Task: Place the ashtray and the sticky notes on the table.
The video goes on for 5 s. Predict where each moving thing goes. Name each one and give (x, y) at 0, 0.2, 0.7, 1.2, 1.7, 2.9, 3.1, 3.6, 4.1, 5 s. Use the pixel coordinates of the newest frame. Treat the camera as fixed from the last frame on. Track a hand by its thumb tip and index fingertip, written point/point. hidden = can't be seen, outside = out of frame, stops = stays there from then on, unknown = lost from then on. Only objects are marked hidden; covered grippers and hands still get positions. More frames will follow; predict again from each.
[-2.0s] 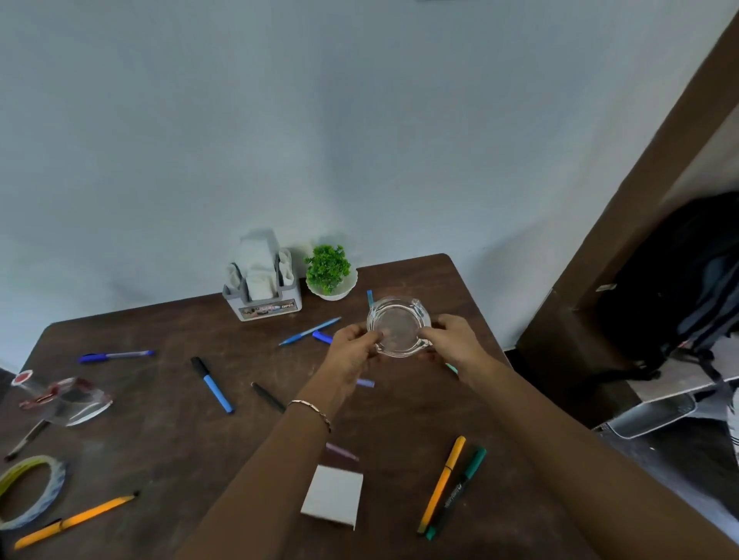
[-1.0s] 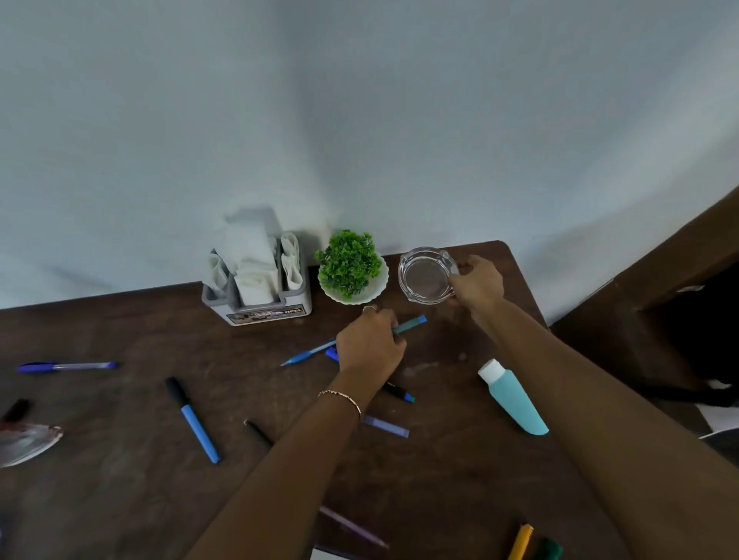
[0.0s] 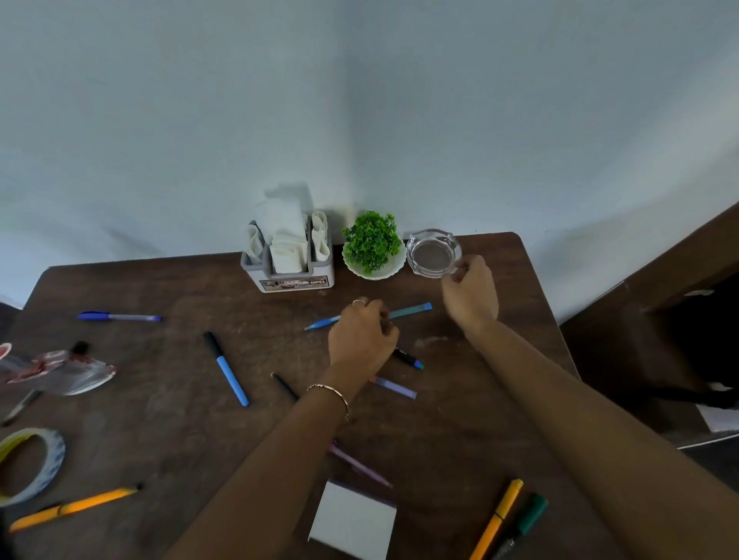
white sticky note pad: (353, 522) (353, 522) (347, 494) (348, 503) (383, 460) (503, 276) (488, 262) (469, 256) (479, 249) (476, 254)
left hand: (389, 324)/(387, 315) (360, 359)/(354, 352) (320, 549)/(300, 512) outside/(319, 529) (350, 486)/(350, 465) (478, 289)/(472, 284) (442, 290)/(436, 284) (423, 293)/(423, 287) (377, 306)/(382, 300) (280, 270)/(250, 262)
right hand: (448, 275)/(456, 265) (406, 326)/(411, 311) outside/(335, 491) outside/(357, 507) (372, 509)/(390, 471) (533, 284)/(536, 273) (513, 272)/(519, 262) (488, 256)/(498, 257) (475, 252)/(489, 245) (387, 268)/(404, 267)

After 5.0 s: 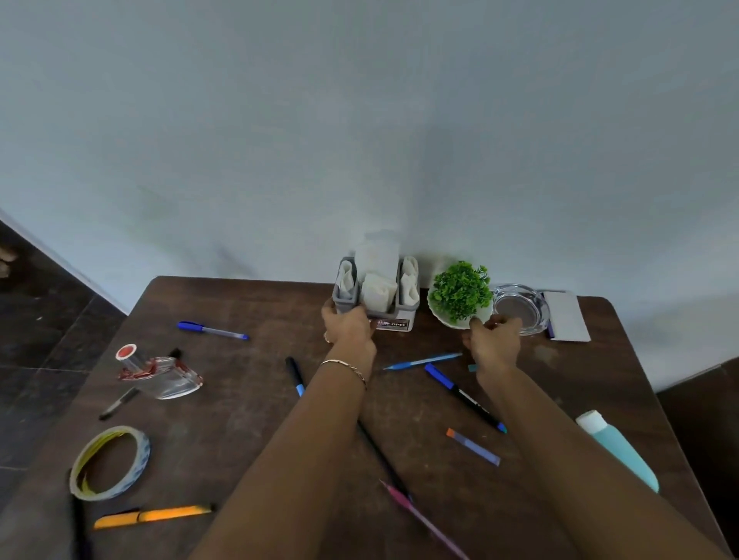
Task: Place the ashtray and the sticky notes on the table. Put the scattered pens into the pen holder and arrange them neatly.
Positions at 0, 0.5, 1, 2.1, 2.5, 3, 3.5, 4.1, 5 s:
clear glass ashtray: (520, 309) (520, 309) (520, 309) (514, 308) (506, 308) stops
white sticky note pad: (566, 316) (566, 316) (566, 316) (566, 316) (566, 316) (568, 311) (545, 311) (552, 314) (552, 314)
gray tissue holder: (376, 292) (339, 291) (354, 290) (364, 294) stops
small green plant in white pot: (461, 293) (461, 295) (448, 293) stops
left hand: (366, 306)/(337, 294) (328, 305)/(301, 296) (343, 303)/(315, 295) (411, 341)/(398, 331) (443, 351)/(444, 337) (459, 350)/(459, 336) (462, 349)/(463, 336) (405, 443)/(405, 435) outside
right hand: (473, 319)/(490, 319) (467, 323)/(491, 306) (453, 321)/(476, 304) (529, 339)/(519, 323) (526, 338)/(509, 328) (535, 318)/(541, 305) (544, 325)/(561, 305) (468, 416)/(476, 376) outside

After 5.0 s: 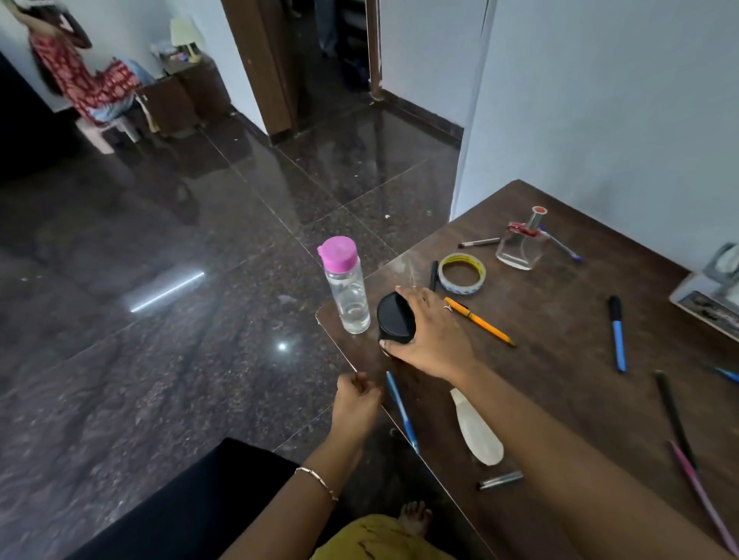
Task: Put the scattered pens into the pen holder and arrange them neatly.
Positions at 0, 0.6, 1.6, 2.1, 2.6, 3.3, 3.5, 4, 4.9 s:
black mesh pen holder: (397, 318) (496, 327) (608, 406) (603, 402) stops
clear pen with blue cap: (560, 245) (560, 245) (560, 245) (560, 245) (549, 233) (625, 250) (664, 290) (652, 373) (617, 419)
clear pen with black cap: (490, 241) (490, 241) (490, 241) (490, 241) (494, 235) (522, 218) (580, 267) (613, 347) hidden
left hand: (379, 388)/(368, 379) (480, 309)/(493, 322) (571, 415)/(596, 352) (503, 213)/(499, 218) (484, 234)/(482, 237) (525, 224)/(519, 209) (580, 275)/(576, 257) (615, 363)/(612, 354) (474, 296)/(479, 286)
right hand: (382, 342)/(400, 287) (495, 353)/(533, 308) (654, 440)/(654, 397) (598, 256)/(595, 248) (563, 244)/(564, 235) (599, 264)/(614, 247) (651, 281)/(655, 281) (645, 368)/(659, 370) (556, 298)/(558, 268)

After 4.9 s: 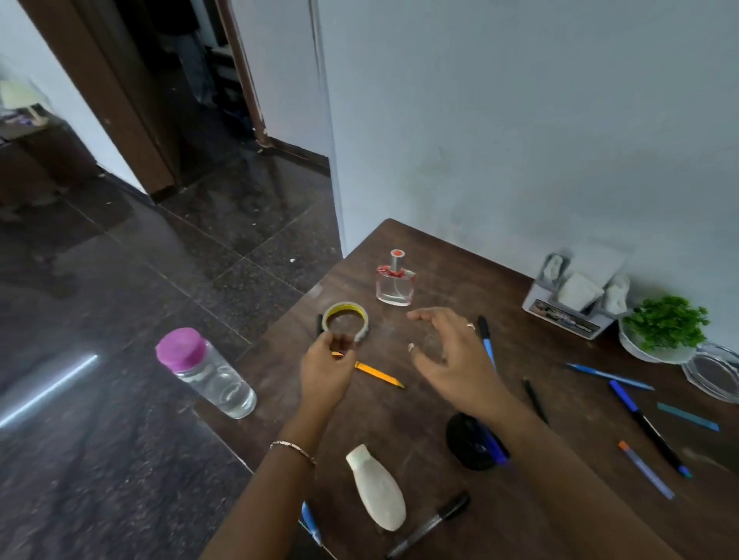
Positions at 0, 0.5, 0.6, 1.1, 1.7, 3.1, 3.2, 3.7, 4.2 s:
solid black pen: (320, 324) (314, 344) (315, 346) (334, 354) (474, 385) (470, 407) (470, 407) hidden hidden
orange pen: (372, 371) (355, 364) (355, 363) (396, 342) (551, 387) (487, 408) stops
blue pen with black cap: (486, 341) (486, 341) (486, 341) (486, 341) (486, 341) (490, 350) (489, 350) (514, 325) (479, 387)
left hand: (349, 352)/(352, 341) (328, 345)/(313, 338) (325, 348)/(313, 338) (332, 347)/(341, 340) (455, 394)/(466, 378) (450, 345)/(445, 359) (439, 352)/(442, 356) (484, 329)/(473, 304) (476, 365)/(485, 339)
right hand: (409, 347)/(407, 317) (365, 370)/(361, 353) (364, 367)/(360, 354) (388, 349)/(393, 331) (557, 379)/(578, 336) (484, 356)/(489, 344) (481, 359)/(490, 341) (517, 350)/(514, 320) (513, 407)/(507, 377)

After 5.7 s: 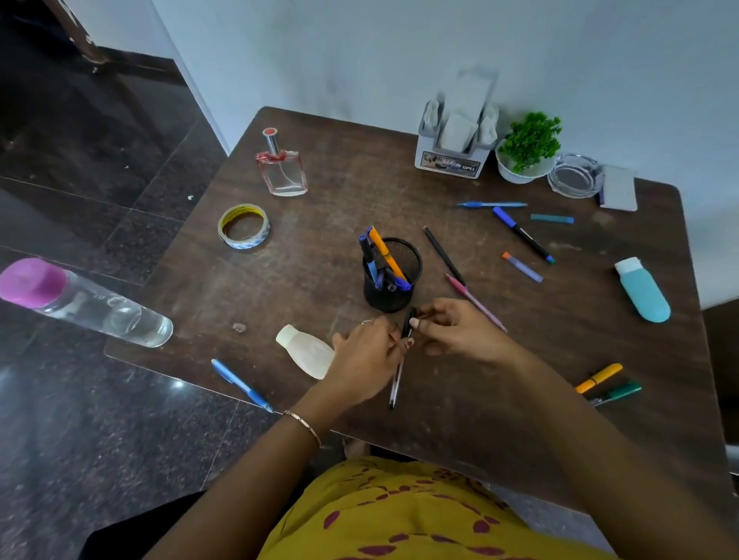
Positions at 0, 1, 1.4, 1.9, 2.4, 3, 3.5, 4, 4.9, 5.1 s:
clear pen with black cap: (402, 357) (432, 213) (405, 243) (404, 242) (403, 242) (403, 242) (403, 242) (403, 242) hidden hidden
light blue pen: (242, 386) (242, 386) (242, 386) (242, 386) (246, 385) (255, 306) (386, 240) (400, 257) stops
pink pen: (475, 301) (475, 301) (475, 301) (475, 301) (475, 301) (475, 301) (475, 301) (475, 301) (528, 286) (550, 279)
left hand: (405, 335)/(397, 339) (341, 235)/(343, 236) (335, 263)/(336, 266) (281, 298)/(281, 292) (227, 417)/(254, 385) (254, 312)/(236, 294) (378, 234)/(377, 193) (412, 230)/(415, 205) (461, 272)/(464, 257) (467, 268)/(476, 255)
right hand: (412, 322)/(409, 316) (436, 191)/(438, 182) (406, 234)/(394, 218) (381, 210)/(367, 184) (264, 329)/(246, 322) (296, 284)/(283, 283) (449, 236)/(436, 232) (493, 246)/(488, 247) (540, 294)/(539, 286) (554, 278)/(557, 270)

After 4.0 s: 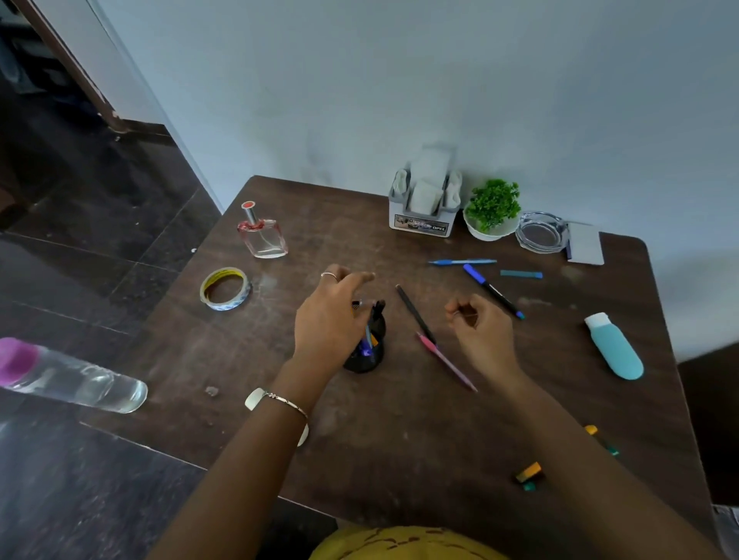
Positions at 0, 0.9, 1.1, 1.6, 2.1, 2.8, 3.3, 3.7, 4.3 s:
black pencil: (416, 314) (417, 311) (423, 321) (459, 312) (327, 292) (343, 307) hidden hidden hidden
pink pen: (447, 361) (501, 344) (521, 337) (508, 301) (403, 282) (380, 327) (377, 331) stops
left hand: (370, 298)/(373, 274) (431, 332)/(434, 317) (436, 327)/(446, 315) (461, 291)/(465, 259) (315, 272)/(306, 260) (345, 309)/(343, 304) (417, 267)/(416, 257) (478, 312)/(476, 304) (476, 308)/(470, 304)
right hand: (453, 310)/(449, 311) (508, 354)/(508, 346) (520, 339)/(523, 330) (512, 302)/(539, 261) (398, 293)/(426, 223) (388, 323)/(373, 301) (454, 311)/(450, 281) (545, 307)/(531, 295) (507, 302)/(500, 286)

